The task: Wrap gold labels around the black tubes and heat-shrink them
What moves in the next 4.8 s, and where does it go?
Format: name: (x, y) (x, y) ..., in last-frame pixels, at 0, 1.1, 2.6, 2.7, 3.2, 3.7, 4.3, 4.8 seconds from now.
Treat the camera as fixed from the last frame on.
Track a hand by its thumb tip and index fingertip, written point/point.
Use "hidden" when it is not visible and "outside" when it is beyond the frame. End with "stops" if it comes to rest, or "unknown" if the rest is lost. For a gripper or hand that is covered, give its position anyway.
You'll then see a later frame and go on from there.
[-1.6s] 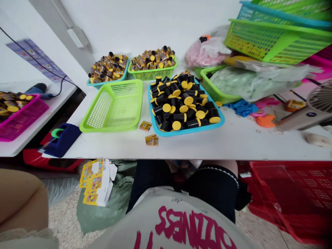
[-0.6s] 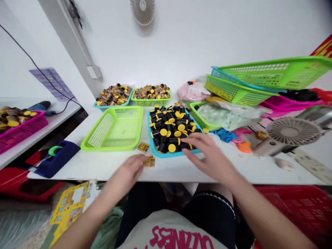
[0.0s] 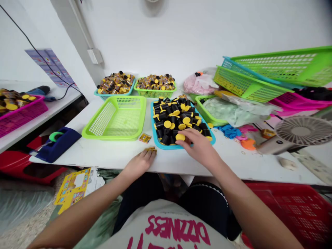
blue plastic basket of black tubes: (181, 124) (179, 121) (181, 114) stops
black tube with yellow cap: (181, 138) (198, 133) (176, 138) (177, 137) (191, 132) (182, 140) (178, 141) (178, 138)
gold label sleeve: (151, 150) (152, 155) (162, 164) (175, 149) (180, 136) stops
left hand: (147, 158)/(155, 152) (160, 127)/(165, 134) (161, 164)/(165, 166) (175, 151)/(174, 153) (177, 138)/(174, 124) (178, 142)/(170, 120) (181, 143)/(171, 121) (183, 138)/(166, 121)
right hand: (179, 141)/(178, 133) (204, 133)/(198, 127) (182, 139)/(179, 131) (183, 138)/(182, 130) (195, 127)/(191, 127) (184, 139)/(184, 132) (181, 140)/(183, 136) (180, 142)/(179, 133)

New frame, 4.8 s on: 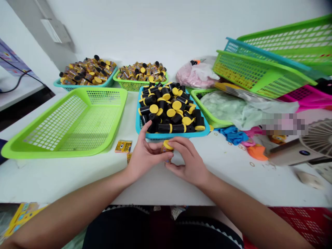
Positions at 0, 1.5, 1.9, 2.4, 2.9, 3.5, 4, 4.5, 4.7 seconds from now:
black tube with yellow cap: (167, 147) (101, 136) (102, 142) stops
black tube with yellow cap: hidden (197, 122) (200, 125) (191, 133) (190, 132) (186, 144) (190, 145) (174, 147) (167, 148)
gold label sleeve: (165, 149) (101, 136) (102, 142) stops
gold label sleeve: (133, 160) (133, 160) (137, 157) (141, 173) (165, 158) (170, 141) (174, 151) (168, 147) (163, 147)
left hand: (173, 153)/(149, 123) (106, 139)/(107, 135) (141, 175)/(141, 159) (130, 193)/(145, 180) (165, 160)/(165, 155) (168, 143)/(173, 140) (170, 149)/(176, 143) (173, 153)/(172, 131) (169, 153)/(169, 124)
right hand: (169, 157)/(166, 146) (190, 124)/(193, 114) (188, 129)/(197, 127) (183, 135)/(191, 131) (183, 138)/(188, 128) (191, 144)/(183, 135) (198, 138)/(186, 134) (178, 151)/(176, 140) (171, 154)/(168, 142)

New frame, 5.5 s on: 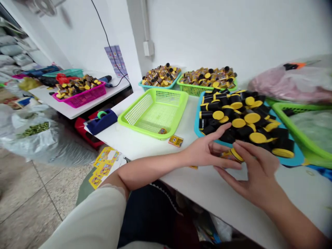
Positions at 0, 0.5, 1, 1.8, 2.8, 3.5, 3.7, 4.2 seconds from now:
black tube with yellow cap: (233, 155) (228, 152) (231, 152) (155, 128) (160, 130) stops
black tube with yellow cap: hidden hidden hidden (267, 143) (276, 159) (270, 149) (274, 153) (259, 158)
gold label sleeve: (228, 155) hidden hidden (155, 128) (160, 130) stops
gold label sleeve: hidden hidden hidden (190, 159) (195, 191) (227, 154) (238, 158) (233, 162)
left hand: (237, 169)/(227, 123) (241, 165)/(225, 124) (241, 166)/(233, 126) (160, 130)/(157, 129) (185, 200)/(197, 195) (235, 159)/(232, 154) (246, 156)/(240, 164) (235, 163)/(236, 163)
right hand: (221, 166)/(235, 143) (225, 161)/(230, 147) (229, 160)/(231, 153) (258, 140)/(263, 136) (263, 158)/(267, 147) (276, 157)/(282, 140) (295, 154)/(275, 139) (276, 153)/(253, 145)

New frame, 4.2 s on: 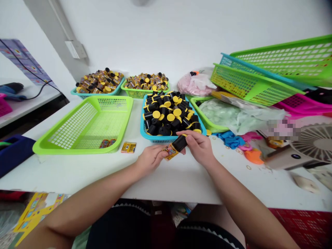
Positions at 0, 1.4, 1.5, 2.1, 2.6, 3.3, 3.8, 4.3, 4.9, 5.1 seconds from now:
black tube with yellow cap: (179, 143) (166, 148) (165, 146) (164, 145) (91, 133) (96, 140) (98, 144) stops
black tube with yellow cap: hidden hidden hidden hidden (195, 123) (206, 118) (197, 127) (193, 132) (179, 137) (176, 139)
gold label sleeve: (170, 151) (167, 154) (165, 153) (124, 142) (91, 133) (96, 140) (98, 144) stops
gold label sleeve: (148, 167) (148, 167) (148, 167) (148, 167) (148, 167) (148, 167) (150, 197) (171, 145) (170, 148) (168, 146)
left hand: (168, 153)/(173, 151) (172, 152)/(151, 122) (171, 151)/(151, 122) (171, 151)/(167, 133) (100, 130)/(98, 128) (113, 134)/(112, 124) (148, 222)/(159, 205) (172, 143)/(171, 135) (165, 152)/(166, 125) (164, 148)/(160, 120)
right hand: (186, 136)/(176, 135) (166, 160)/(163, 144) (167, 156)/(163, 145) (170, 153)/(170, 143) (192, 126)/(190, 126) (200, 121)/(204, 113) (191, 130)/(191, 130) (188, 135)/(188, 134) (185, 133)/(179, 129) (180, 135)/(177, 132)

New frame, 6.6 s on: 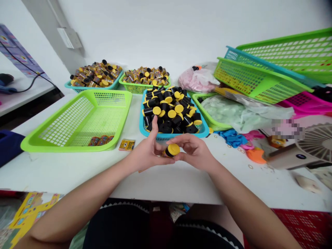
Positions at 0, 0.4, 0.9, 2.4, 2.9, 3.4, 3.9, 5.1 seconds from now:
black tube with yellow cap: (172, 150) (168, 152) (168, 151) (82, 141) (85, 141) stops
black tube with yellow cap: hidden hidden hidden (189, 127) (201, 123) (189, 128) (186, 130) (183, 135)
gold label sleeve: (166, 153) (167, 159) (168, 156) (82, 142) stops
gold label sleeve: (144, 168) (144, 168) (144, 168) (144, 168) (145, 170) (145, 164) (175, 147) (172, 146)
left hand: (174, 161)/(151, 120) (175, 159)/(150, 118) (175, 162)/(171, 129) (89, 143)/(88, 138) (158, 198)/(156, 174) (140, 167)/(147, 167) (174, 150)/(170, 147) (172, 148)/(171, 144)
right hand: (174, 157)/(172, 143) (165, 164)/(165, 149) (169, 159)/(168, 147) (181, 128)/(183, 131) (193, 121)/(195, 114) (181, 132)/(188, 128) (185, 134)/(190, 122) (191, 130)/(183, 129)

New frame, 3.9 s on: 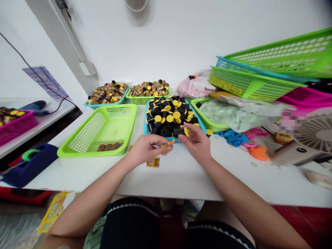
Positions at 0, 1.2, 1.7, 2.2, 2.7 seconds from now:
black tube with yellow cap: (182, 132) (179, 137) (181, 135) (175, 140) (170, 145)
left hand: (171, 149)/(170, 147) (171, 148)/(171, 146) (170, 148)/(165, 129) (167, 146)/(161, 129) (171, 154)/(160, 130)
right hand: (180, 136)/(184, 126) (184, 132)/(179, 132) (185, 130)/(181, 129) (177, 135)/(176, 134) (169, 151)/(169, 141)

